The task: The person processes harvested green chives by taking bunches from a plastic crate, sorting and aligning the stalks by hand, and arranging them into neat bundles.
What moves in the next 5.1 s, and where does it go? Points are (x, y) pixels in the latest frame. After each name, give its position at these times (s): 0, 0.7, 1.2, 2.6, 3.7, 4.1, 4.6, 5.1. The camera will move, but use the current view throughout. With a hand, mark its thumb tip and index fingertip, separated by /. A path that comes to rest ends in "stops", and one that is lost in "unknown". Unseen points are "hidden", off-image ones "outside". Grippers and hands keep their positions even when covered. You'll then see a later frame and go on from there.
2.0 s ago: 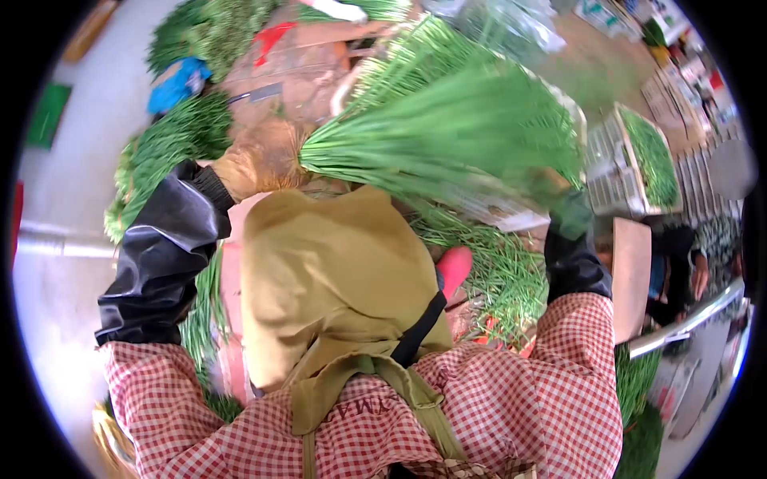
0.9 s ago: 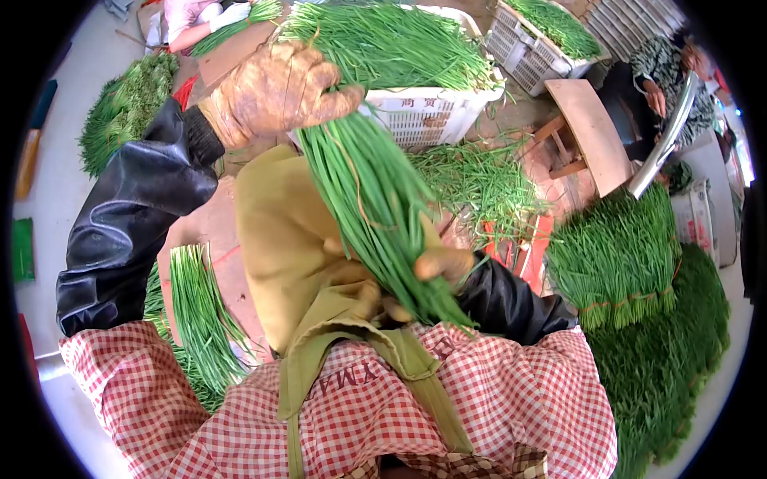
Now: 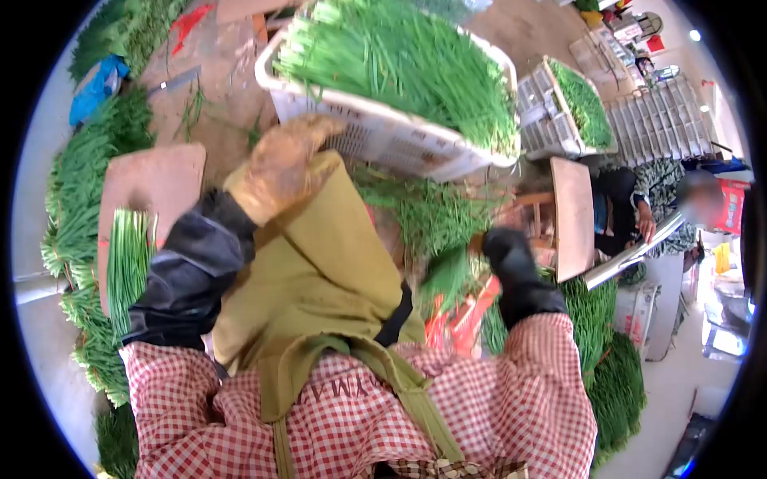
bunch of green chives: (448, 273) (449, 241) (476, 203) (436, 218) (416, 177) (423, 215) (407, 218) (375, 216)
left hand: (326, 159)/(340, 125) (286, 171)/(288, 150) (482, 253)/(478, 262) (410, 270)/(408, 277) (399, 237)/(402, 195) (316, 218)/(387, 202) (308, 271)/(352, 211) (289, 247)/(342, 212)
right hand: (474, 213)/(476, 214) (456, 278)/(461, 277) (510, 228)/(508, 220) (520, 179)/(502, 164) (465, 179)/(457, 175) (490, 183)/(475, 176) (418, 258)/(423, 255) (510, 204)/(496, 192)

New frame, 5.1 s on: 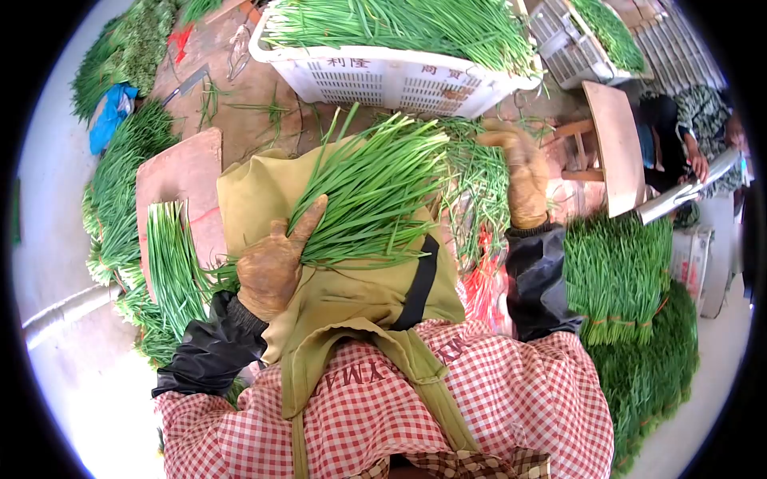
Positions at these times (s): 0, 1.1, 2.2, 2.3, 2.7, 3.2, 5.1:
bunch of green chives: (360, 198) (365, 208) (369, 210) (379, 207) (370, 211) (381, 207) (328, 240)
left hand: (287, 245)/(322, 200) (316, 261)/(338, 220) (308, 247)/(335, 211) (317, 246)/(342, 208) (312, 246)/(349, 222) (313, 234)/(339, 198) (312, 280)/(316, 288)
right hand: (497, 152)/(482, 144) (431, 189)/(433, 182) (405, 155)/(411, 154) (430, 147)/(436, 149) (410, 187)/(423, 187) (450, 158)/(436, 163) (462, 203)/(462, 197)

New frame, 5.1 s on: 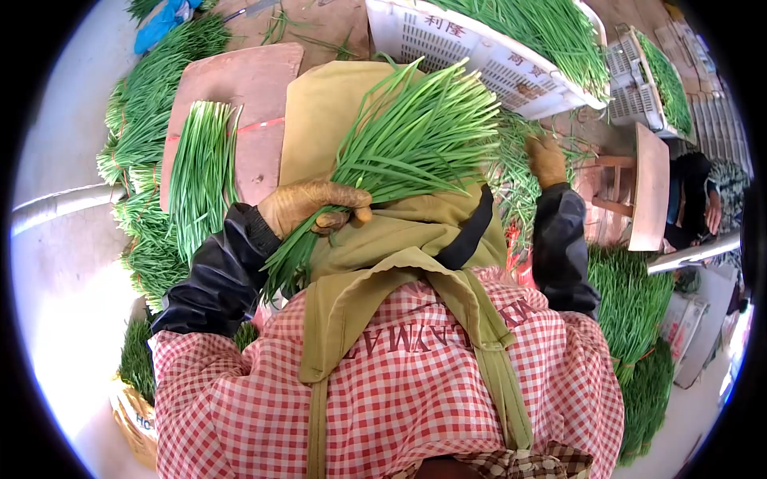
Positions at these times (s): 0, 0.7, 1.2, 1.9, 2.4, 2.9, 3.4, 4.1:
bunch of green chives: (395, 150) (447, 131) outside (479, 143) (474, 156) (487, 154) (510, 158) (511, 146)
left hand: (365, 198)/(364, 209) (399, 182)/(398, 200) (461, 13)/(437, 25) (381, 207)/(406, 135) (457, 93)/(434, 38) (414, 52)/(404, 25) (483, 98)/(503, 131) (483, 156)/(498, 162)
right hand: (526, 154)/(525, 148) (542, 99)/(539, 89) (553, 136)/(521, 141) (565, 112)/(506, 83) (550, 81)/(494, 47) (566, 83)/(545, 60) (568, 76)/(531, 72) (592, 131)/(593, 140)

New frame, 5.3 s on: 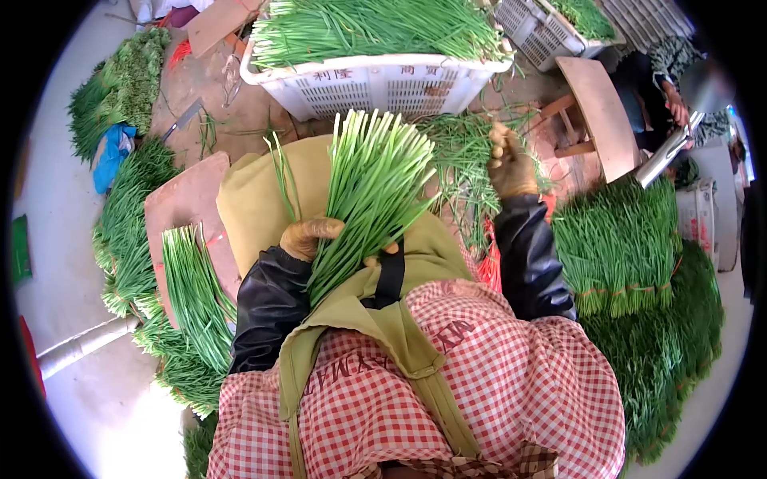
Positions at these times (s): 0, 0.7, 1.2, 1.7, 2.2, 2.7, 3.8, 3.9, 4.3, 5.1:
bunch of green chives: (366, 198) (445, 172) (440, 162) (464, 148) (440, 180) (434, 179) (111, 409) (146, 406) (153, 381) (196, 293)
left hand: (333, 224)/(384, 218) (457, 124)/(471, 129) (456, 127)/(470, 135) (483, 166)/(491, 161) (443, 158)/(465, 150) (425, 132)/(423, 144) (128, 313)/(93, 292) (117, 352)/(105, 338) (145, 364)/(144, 347) (192, 282)/(176, 276)
right hand: (512, 135)/(491, 133) (459, 97)/(436, 102) (448, 96)/(426, 98) (507, 62)/(443, 43) (452, 96)/(445, 88) (432, 100)/(425, 95) (121, 264)/(104, 214) (171, 304)/(140, 262) (250, 305)/(229, 287) (362, 184)/(364, 177)

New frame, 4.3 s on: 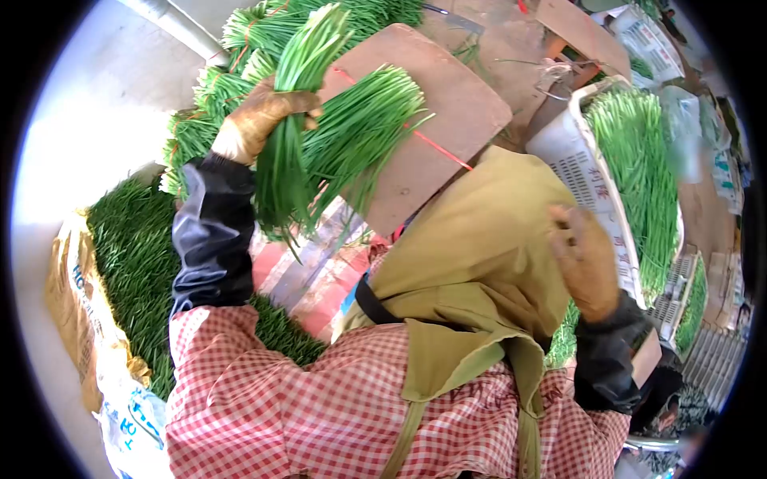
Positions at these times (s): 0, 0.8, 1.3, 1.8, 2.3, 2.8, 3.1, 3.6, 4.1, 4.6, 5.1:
bunch of green chives: (290, 120) (388, 122) (405, 141) (467, 124) stops
bunch of green chives: hidden hidden hidden (655, 210) (663, 191) (641, 197) (629, 225) (618, 264) (546, 340) (550, 301) (556, 265)
left hand: (312, 98)/(321, 86) (391, 111)/(381, 88) (416, 101)/(404, 51) (656, 206)/(641, 209) (654, 214)/(657, 209) (631, 183)/(642, 195) (632, 208)/(631, 234) (611, 217)/(611, 239) (557, 289)/(546, 307) (559, 291)/(558, 302) (558, 259)/(562, 271)
right hand: (552, 238)/(553, 213) (586, 244)/(583, 240) (657, 268)/(674, 277) (669, 226)/(664, 239) (650, 206)/(653, 223) (659, 238)/(668, 225) (635, 266)/(663, 227) (609, 273)/(608, 257) (566, 303)/(553, 307) (560, 289)/(549, 292) (554, 264)/(551, 263)

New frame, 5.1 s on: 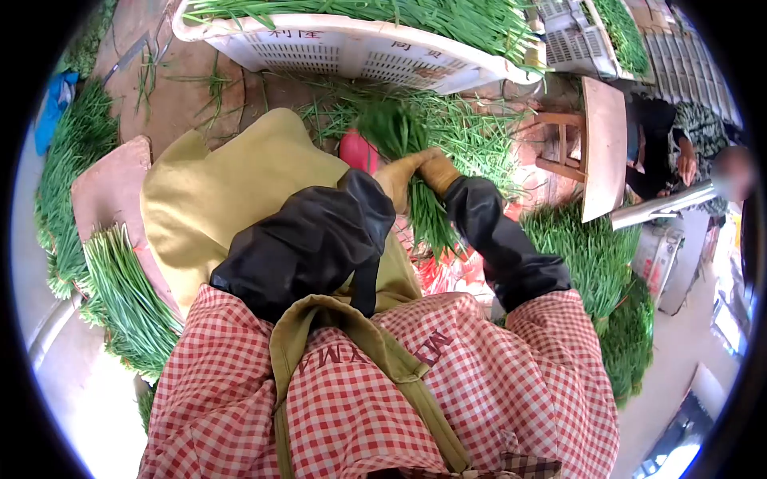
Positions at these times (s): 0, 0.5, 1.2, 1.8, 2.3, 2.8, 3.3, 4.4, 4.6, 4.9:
bunch of green chives: (410, 162) (349, 129) (450, 135) (391, 141) (350, 140) (357, 133) (325, 176) (338, 173) (319, 173) (310, 176)
left hand: (399, 162)/(421, 161) (376, 156)/(377, 159) (426, 200)/(413, 193) (354, 191)/(378, 135) (268, 179)/(301, 124) (295, 143)/(361, 113) (240, 245)/(301, 199) (258, 269)/(293, 218) (253, 270)/(284, 226) (240, 271)/(268, 230)
right hand: (409, 161)/(409, 159) (431, 199)/(412, 211) (454, 119)/(442, 119) (424, 139)/(404, 135) (430, 175)/(425, 173) (431, 121)/(389, 111) (449, 190)/(460, 180) (484, 126)/(489, 133) (419, 177)/(420, 209) (479, 165)/(481, 156)

